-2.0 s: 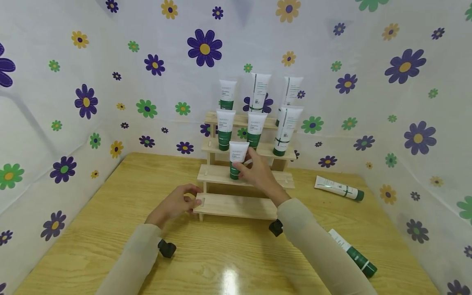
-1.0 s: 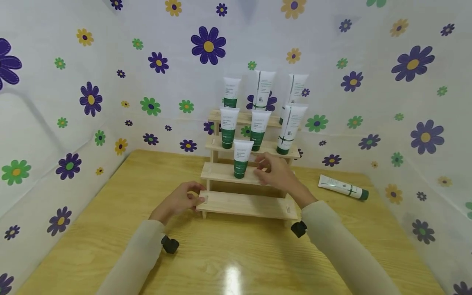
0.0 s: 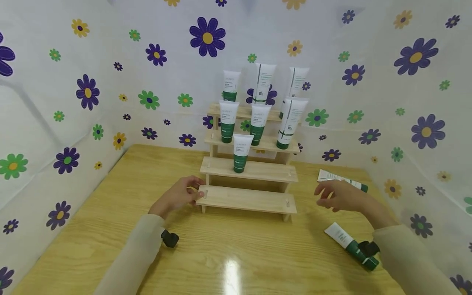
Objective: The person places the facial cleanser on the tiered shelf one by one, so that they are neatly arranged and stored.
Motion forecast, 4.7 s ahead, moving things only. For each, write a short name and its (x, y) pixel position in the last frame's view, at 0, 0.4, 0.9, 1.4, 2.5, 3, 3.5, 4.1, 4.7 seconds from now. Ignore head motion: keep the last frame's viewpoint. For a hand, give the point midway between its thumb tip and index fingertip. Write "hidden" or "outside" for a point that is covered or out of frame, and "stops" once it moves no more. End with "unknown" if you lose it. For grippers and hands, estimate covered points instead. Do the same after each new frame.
white and green cleanser tube: (351, 246) (351, 246) (351, 246) (342, 235) (285, 165) (274, 158) (270, 157) stops
right hand: (315, 199) (340, 223) (348, 240) (341, 234) (286, 166) (275, 159) (270, 159) (315, 161) (343, 177)

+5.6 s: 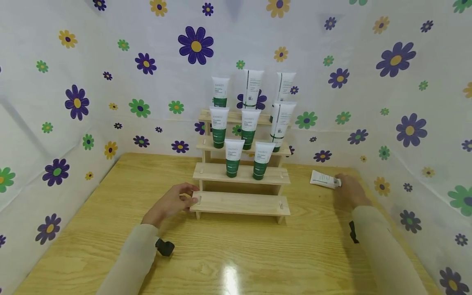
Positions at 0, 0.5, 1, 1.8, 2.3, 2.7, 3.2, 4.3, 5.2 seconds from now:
tall white tube with green cap: (332, 182) (330, 188) (331, 190) (329, 182) (323, 181) (311, 180) (293, 183) (263, 188) (249, 189)
right hand: (335, 182) (333, 189) (333, 192) (328, 185) (321, 181) (310, 182) (293, 186) (263, 189) (249, 188)

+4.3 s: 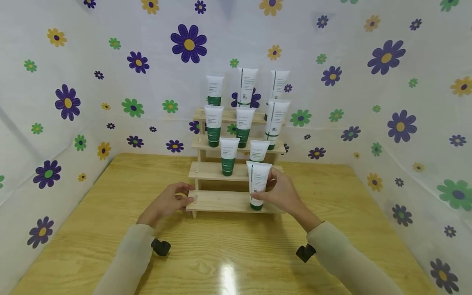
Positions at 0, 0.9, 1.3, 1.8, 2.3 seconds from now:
tall white tube with green cap: (257, 186) (244, 187) stops
right hand: (259, 187) (244, 186) stops

